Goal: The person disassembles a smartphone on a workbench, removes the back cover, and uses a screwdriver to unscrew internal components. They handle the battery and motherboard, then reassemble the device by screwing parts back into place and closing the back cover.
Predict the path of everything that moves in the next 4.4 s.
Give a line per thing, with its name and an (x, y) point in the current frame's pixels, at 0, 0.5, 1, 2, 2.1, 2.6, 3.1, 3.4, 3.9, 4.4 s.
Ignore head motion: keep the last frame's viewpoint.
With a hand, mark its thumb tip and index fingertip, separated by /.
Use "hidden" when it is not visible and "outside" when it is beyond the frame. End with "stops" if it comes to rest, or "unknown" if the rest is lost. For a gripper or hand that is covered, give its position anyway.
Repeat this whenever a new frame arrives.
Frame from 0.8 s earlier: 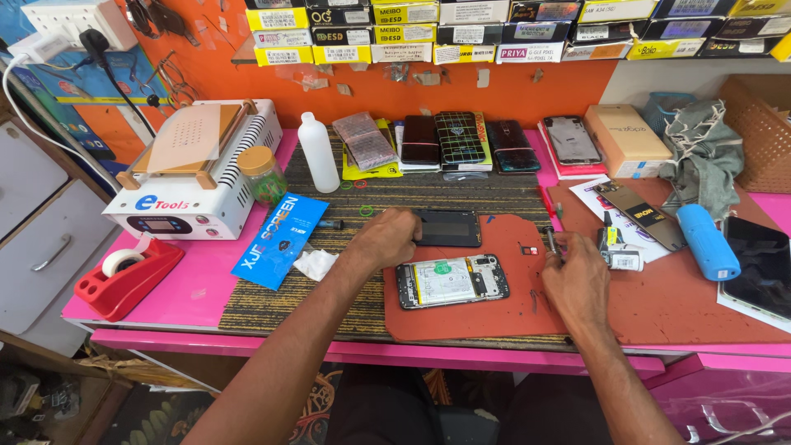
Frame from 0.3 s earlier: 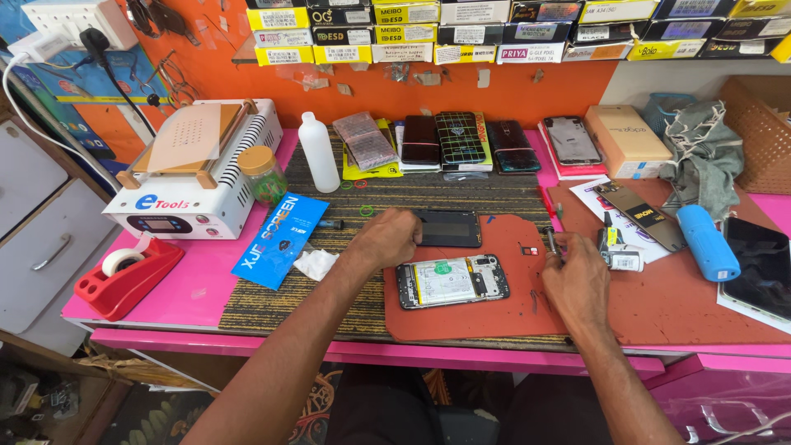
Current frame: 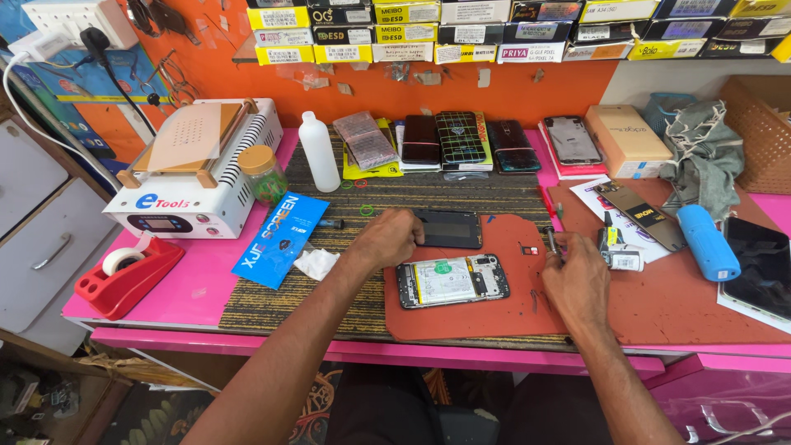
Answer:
opened smartphone body: (452, 281) (452, 281) (452, 281) (452, 281) (452, 281) (452, 281) (452, 281) (450, 282) (455, 299) (473, 302)
left hand: (402, 240)/(418, 242) (402, 241)/(417, 242) (400, 241)/(413, 245) (369, 233)/(382, 227) (375, 229)/(387, 225) (385, 230)/(376, 222) stops
right hand: (552, 254)/(560, 238) (552, 254)/(560, 238) (552, 254)/(559, 238) (552, 252)/(558, 235) (552, 253)/(558, 236) (551, 255)/(557, 237) (485, 277)/(499, 236) (471, 303)/(483, 246) (480, 309)/(489, 285) (526, 302)/(517, 288)

